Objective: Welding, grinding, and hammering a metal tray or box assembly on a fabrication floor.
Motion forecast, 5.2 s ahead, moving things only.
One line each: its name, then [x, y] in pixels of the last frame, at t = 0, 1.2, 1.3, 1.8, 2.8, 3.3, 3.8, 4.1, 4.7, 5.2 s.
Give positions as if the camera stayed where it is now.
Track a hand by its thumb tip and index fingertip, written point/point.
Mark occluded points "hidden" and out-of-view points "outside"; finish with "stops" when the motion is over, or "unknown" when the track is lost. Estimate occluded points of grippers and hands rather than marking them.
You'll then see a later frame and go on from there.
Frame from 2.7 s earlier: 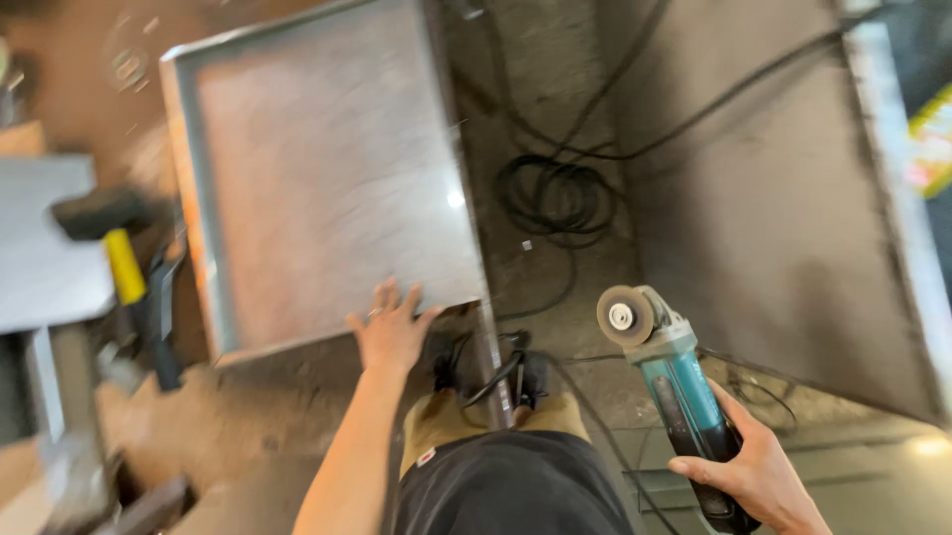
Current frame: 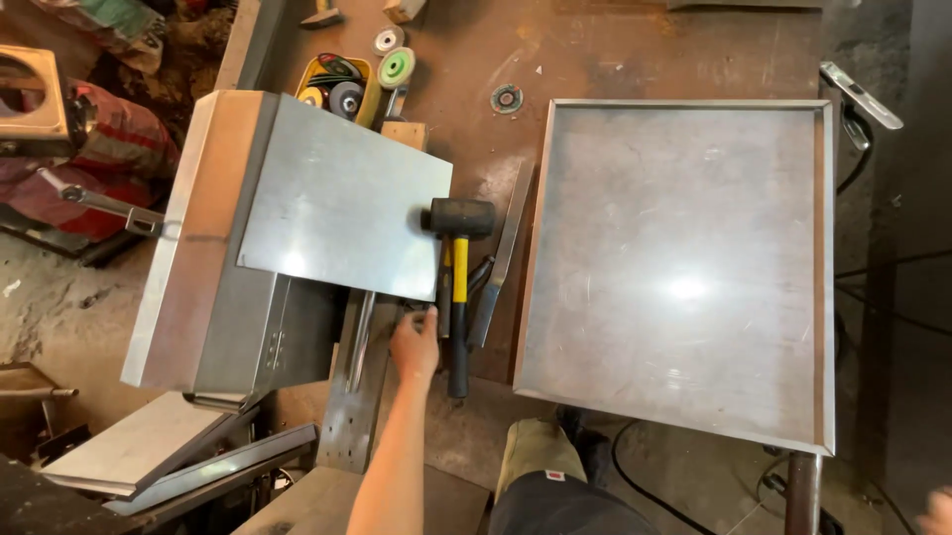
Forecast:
flat rectangular steel sheet: [345, 201] [351, 124] stops
rubber mallet with yellow and black handle: [460, 270] [430, 265] [433, 263] [444, 267] [450, 277] stops
steel locking pliers: hidden [399, 274] [399, 274] [410, 279] [341, 303] [576, 409] [731, 499] [785, 465] [775, 442] [794, 431]
black welding electrode holder: [755, 534] [755, 534] [755, 534] [755, 534] [755, 534] [755, 534] [755, 534] outside outside [735, 532]
left hand: [432, 310]/[422, 317] [361, 203]/[373, 207] [369, 228]/[378, 230] [422, 333]/[421, 285] [324, 307]/[340, 311] [542, 419]/[539, 360] outside/[750, 437] [793, 508]/[779, 380] [789, 469]/[764, 370] [797, 415]/[800, 402]
right hand: [891, 477]/[897, 472] [425, 334]/[453, 314] [418, 335]/[456, 313] [436, 354]/[458, 309] [426, 371]/[447, 346] [553, 454]/[565, 407] [678, 527]/[722, 495] outside outside outside

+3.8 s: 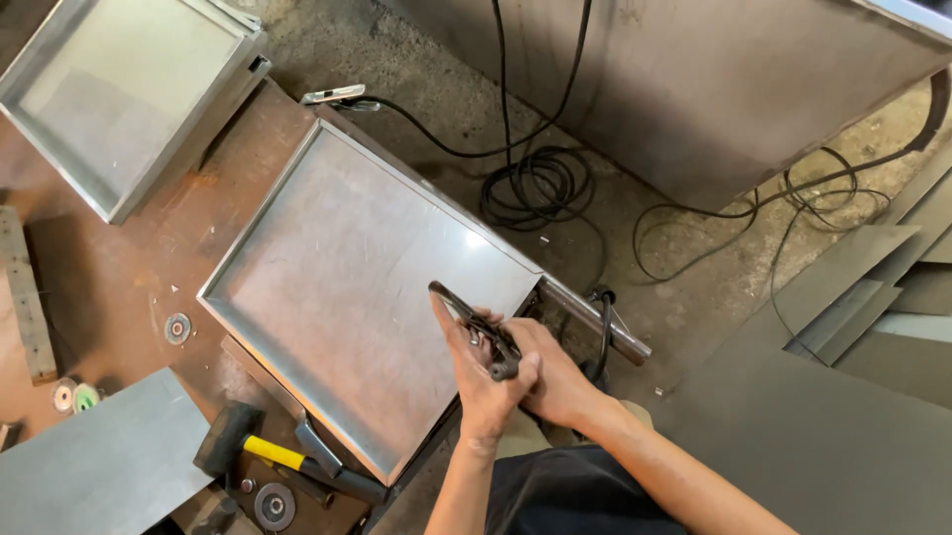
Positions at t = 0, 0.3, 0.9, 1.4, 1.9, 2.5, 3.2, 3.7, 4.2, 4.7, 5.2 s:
steel locking pliers: [479, 330] [476, 274] [493, 256] [500, 234] [503, 235] [499, 231] [497, 231] [502, 239] [485, 249] [473, 267] [469, 287]
black welding electrode holder: [604, 305] [608, 298] [617, 292] [618, 288] [623, 290] [686, 290] [706, 379] [708, 348] [707, 330] stops
left hand: [535, 355]/[435, 292] [506, 286]/[424, 239] [514, 258]/[448, 231] [493, 224]/[483, 217] [493, 222]/[490, 224] [494, 215]/[487, 217] [492, 215]/[485, 216] [505, 236]/[455, 208] [478, 226]/[428, 257] [457, 254]/[452, 262] [452, 274]/[456, 283]
right hand: [502, 375]/[499, 324] [613, 331]/[618, 305] [633, 296]/[631, 285] [627, 283]/[624, 279] [604, 267]/[617, 283] [690, 322]/[692, 321] [719, 407]/[727, 383] [716, 378]/[732, 368] [713, 360]/[729, 356] stops

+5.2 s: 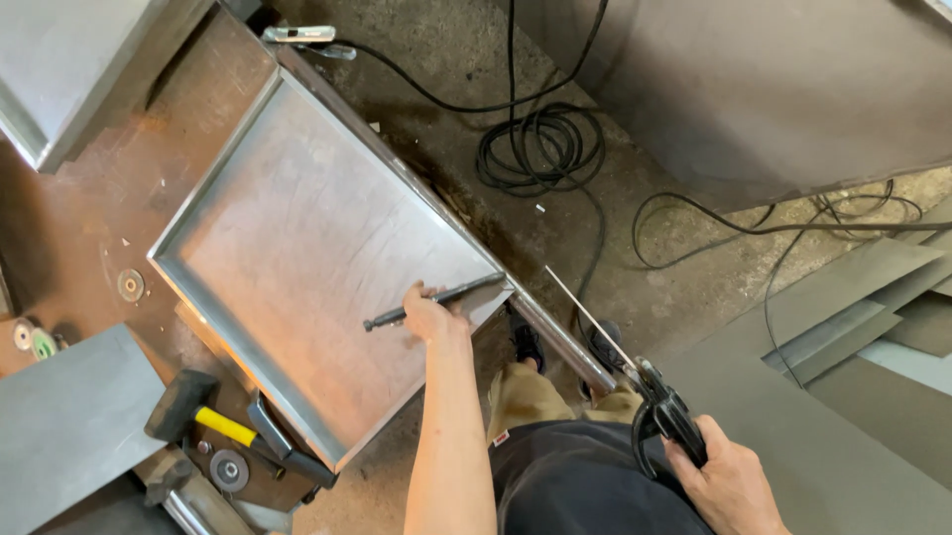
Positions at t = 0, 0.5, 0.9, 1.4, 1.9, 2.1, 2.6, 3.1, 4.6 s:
steel locking pliers: [436, 302] [423, 275] [439, 279] [458, 271] [458, 255] stops
black welding electrode holder: [669, 410] [669, 400] [674, 404] [674, 406] [664, 417] [656, 417] [645, 420] stops
left hand: [419, 287]/[425, 293] [440, 263]/[353, 253] [444, 268]/[404, 232] [459, 253]/[435, 235] [445, 233]/[441, 234] [446, 231]/[445, 234] stops

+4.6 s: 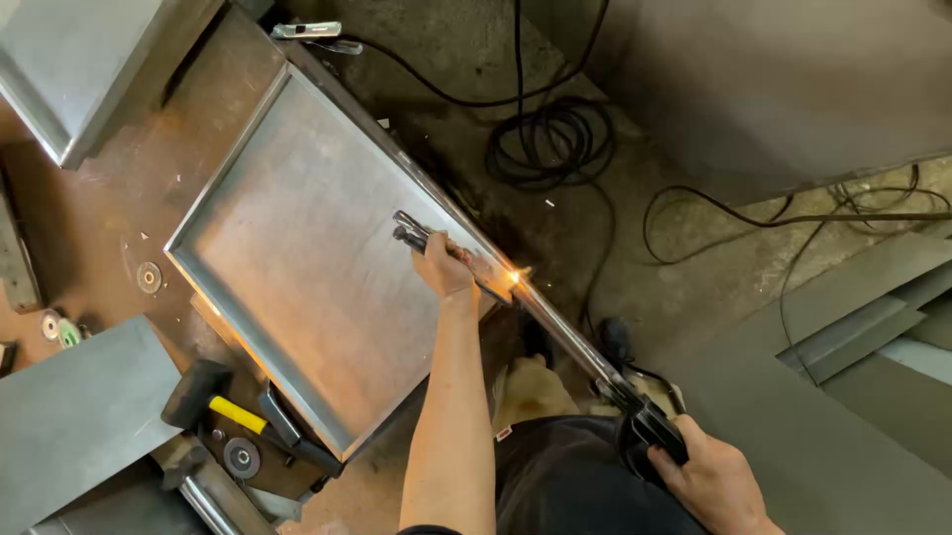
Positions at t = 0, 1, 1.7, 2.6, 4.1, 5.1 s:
steel locking pliers: [452, 256] [435, 245] [453, 258] [353, 359] [236, 474] [236, 474]
black welding electrode holder: [646, 418] [645, 416] [654, 415] [595, 303] [553, 313] [553, 313]
left hand: [439, 233]/[441, 237] [440, 234]/[438, 234] [439, 236]/[439, 237] [350, 333]/[358, 352] [252, 410]/[238, 416] [380, 413]/[375, 413]
right hand: [656, 451]/[672, 433] [672, 430]/[663, 439] [657, 447]/[675, 433] [610, 256]/[613, 265] [670, 270]/[670, 280] [740, 237]/[741, 239]

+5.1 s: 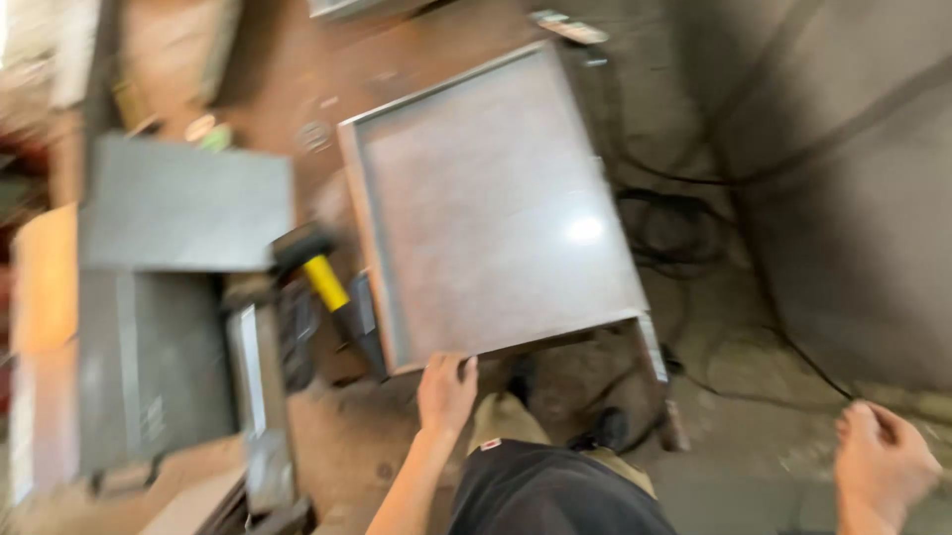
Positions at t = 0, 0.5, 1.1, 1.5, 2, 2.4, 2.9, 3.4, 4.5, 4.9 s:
shallow steel tray: [488, 215] [488, 215] [488, 215] [488, 215] [487, 216] [476, 214] [469, 231] stops
small steel hammer with yellow handle: hidden [321, 314] [233, 294] [306, 238] [699, 372] [724, 383] [719, 360] [707, 360] [679, 370] [677, 370]
left hand: [471, 360]/[463, 357] [347, 345]/[328, 351] [243, 314]/[249, 330] [349, 339]/[355, 346] [601, 345]/[573, 323] [583, 345]/[559, 340] [583, 352]/[557, 348] stops
right hand: [860, 411]/[855, 414] [691, 346]/[694, 347] [579, 362]/[587, 358] [518, 360]/[522, 360] [678, 400]/[685, 381] [701, 410]/[720, 402] [697, 382]/[707, 368] [688, 384]/[686, 369] [666, 390]/[670, 376] [662, 391]/[665, 379]

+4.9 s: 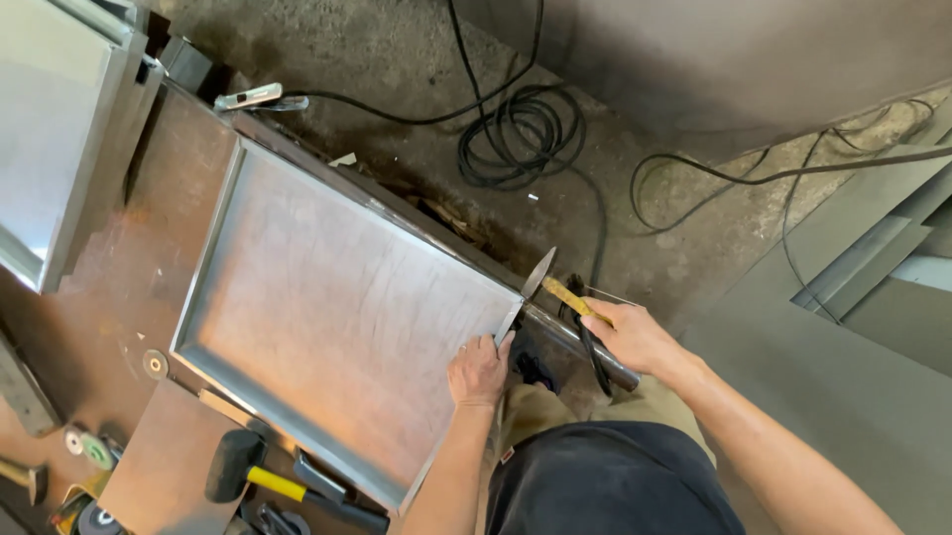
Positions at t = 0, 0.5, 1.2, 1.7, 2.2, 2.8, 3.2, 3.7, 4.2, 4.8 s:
shallow steel tray: [342, 321] [341, 323] [331, 328] [323, 331] [328, 332] [342, 326] [349, 318] [343, 315] [332, 327] [328, 324]
small steel hammer with yellow handle: [574, 302] [572, 298] [585, 326] [532, 352] [525, 345] [590, 277] [575, 290] [575, 285] [591, 337] [605, 337]
left hand: [511, 336]/[489, 354] [510, 337]/[490, 353] [504, 333]/[484, 348] [502, 330]/[483, 345] [503, 329]/[485, 344] [510, 331]/[491, 347] [513, 328]/[493, 347] [512, 324]/[493, 341] [513, 311]/[495, 326] [517, 318]/[496, 286]
right hand: [585, 320]/[582, 299] [586, 317]/[581, 294] [578, 333]/[579, 349] [521, 346]/[513, 358] [515, 344]/[508, 360] [587, 294]/[610, 305] [577, 306]/[594, 304] [580, 297]/[598, 300] [579, 347]/[594, 365] [596, 355]/[613, 354]

